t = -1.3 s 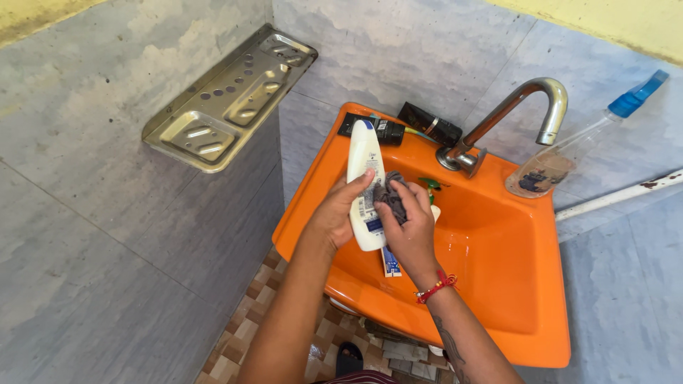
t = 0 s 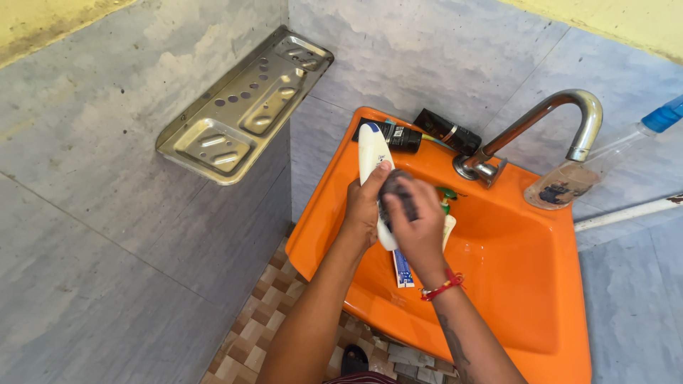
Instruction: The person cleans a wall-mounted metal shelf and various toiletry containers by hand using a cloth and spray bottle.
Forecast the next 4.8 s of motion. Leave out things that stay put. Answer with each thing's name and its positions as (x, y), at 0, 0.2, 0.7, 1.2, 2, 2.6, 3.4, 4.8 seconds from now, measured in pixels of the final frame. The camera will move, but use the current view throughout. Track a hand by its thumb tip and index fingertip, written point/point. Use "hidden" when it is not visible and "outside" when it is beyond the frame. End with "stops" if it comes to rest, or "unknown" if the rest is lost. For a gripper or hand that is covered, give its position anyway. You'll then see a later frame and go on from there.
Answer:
white Dove bottle: (377, 183) (374, 182) (361, 166) (355, 178) (391, 163) (367, 170) (364, 174) (353, 166)
dark grey cloth: (397, 196) (387, 202) (370, 187) (362, 167) (422, 167) (391, 158) (385, 181) (360, 203)
left hand: (383, 163)/(392, 169) (371, 162)/(389, 171) (333, 152)/(378, 159) (331, 155)/(370, 151) (414, 205)/(374, 139) (389, 196)/(379, 145) (357, 146)/(381, 154) (330, 143)/(336, 140)
right hand: (391, 197)/(399, 180) (377, 209)/(382, 190) (371, 224)/(367, 197) (368, 193)/(359, 170) (419, 171)/(422, 151) (394, 174)/(391, 160) (388, 186)/(391, 167) (364, 224)/(364, 204)

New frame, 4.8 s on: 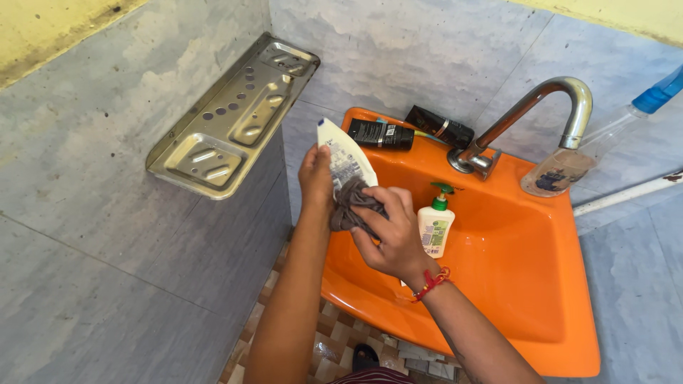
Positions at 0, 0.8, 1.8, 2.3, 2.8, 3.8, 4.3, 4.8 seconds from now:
white Dove bottle: (348, 167) (357, 160) (360, 182) (367, 191) (335, 153) (287, 14) stops
dark grey cloth: (354, 206) (382, 203) (359, 205) (385, 162) (359, 223) (330, 82) (329, 65) (331, 67)
left hand: (323, 146)/(329, 142) (327, 149)/(338, 145) (338, 154)/(355, 136) (349, 156)/(366, 136) (326, 131)/(319, 102) (298, 56)/(294, 54) (295, 52)/(290, 52) (302, 48)/(293, 56)
right hand: (360, 227)/(359, 207) (394, 223)/(392, 201) (374, 233)/(357, 216) (391, 181)/(383, 156) (366, 207)/(359, 194) (335, 58)/(336, 55) (329, 44)/(331, 39) (330, 48)/(331, 44)

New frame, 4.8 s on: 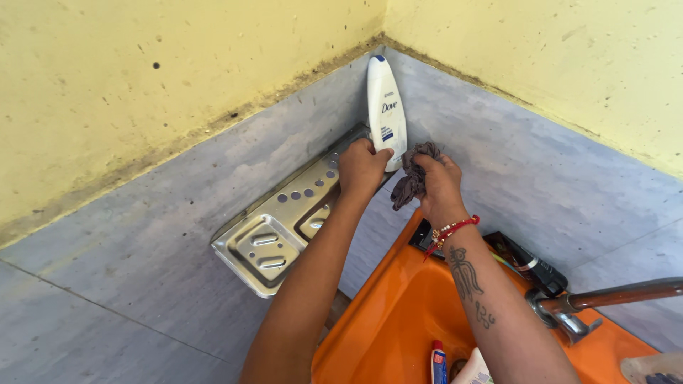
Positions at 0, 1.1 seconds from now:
dark grey cloth: (414, 173) (488, 246)
left hand: (390, 151)/(379, 154) (435, 249)/(429, 231)
right hand: (418, 156)/(420, 151) (489, 233)/(494, 225)

